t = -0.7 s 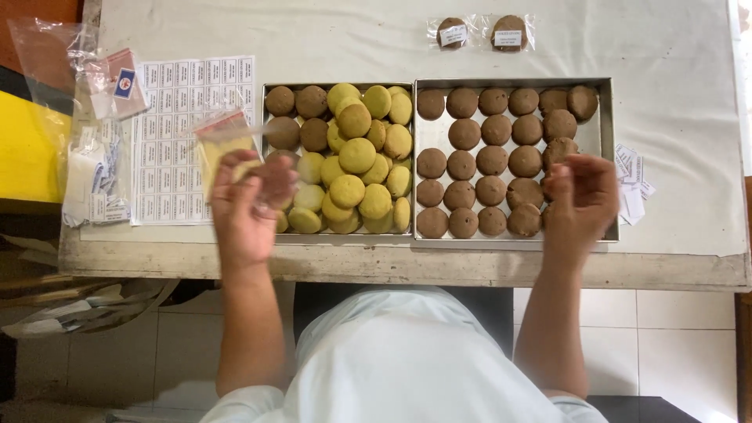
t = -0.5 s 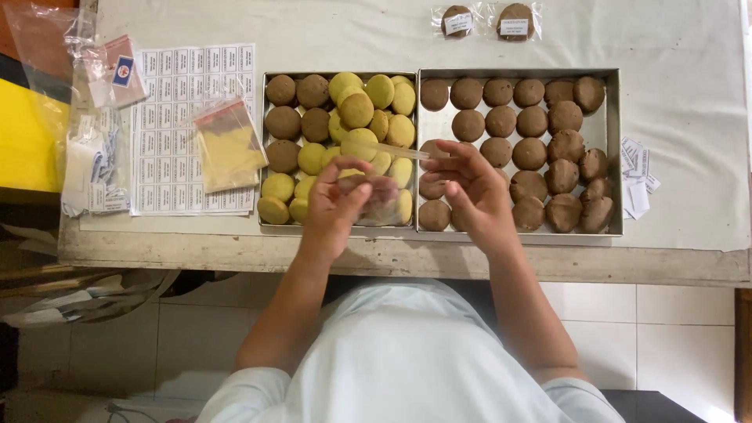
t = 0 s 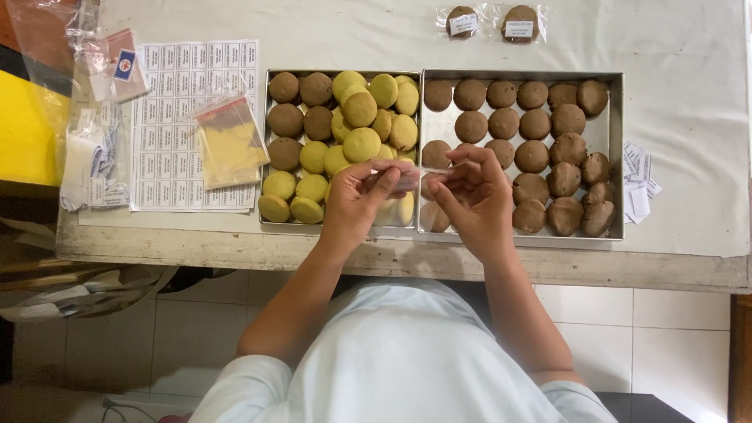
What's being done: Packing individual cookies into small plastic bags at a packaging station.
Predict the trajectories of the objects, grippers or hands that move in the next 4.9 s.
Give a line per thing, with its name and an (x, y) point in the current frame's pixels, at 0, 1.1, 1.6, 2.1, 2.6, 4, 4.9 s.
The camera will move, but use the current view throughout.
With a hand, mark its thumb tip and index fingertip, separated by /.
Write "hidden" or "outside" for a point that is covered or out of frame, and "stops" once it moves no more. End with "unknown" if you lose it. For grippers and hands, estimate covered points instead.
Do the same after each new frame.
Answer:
small clear plastic bag: (397, 188) (399, 183) (393, 184) (392, 186) (366, 189) (383, 195) (409, 174)
round brown cookie: (569, 149) (569, 149) (569, 149) (569, 149) (569, 149) (566, 135) (533, 141)
small white paper label: (635, 159) (635, 159) (635, 159) (650, 153) hidden hidden hidden
left hand: (401, 171)/(410, 164) (402, 174)/(404, 164) (392, 175)/(395, 168) (392, 176)/(396, 172) (363, 174)/(362, 166) (383, 181)/(387, 174) (413, 168)/(419, 163)
right hand: (430, 183)/(447, 156) (562, 149)/(569, 138) (627, 177)/(635, 174) (646, 163)/(656, 167) (624, 137)/(630, 136) (578, 124)/(582, 111) (541, 152)/(536, 138)

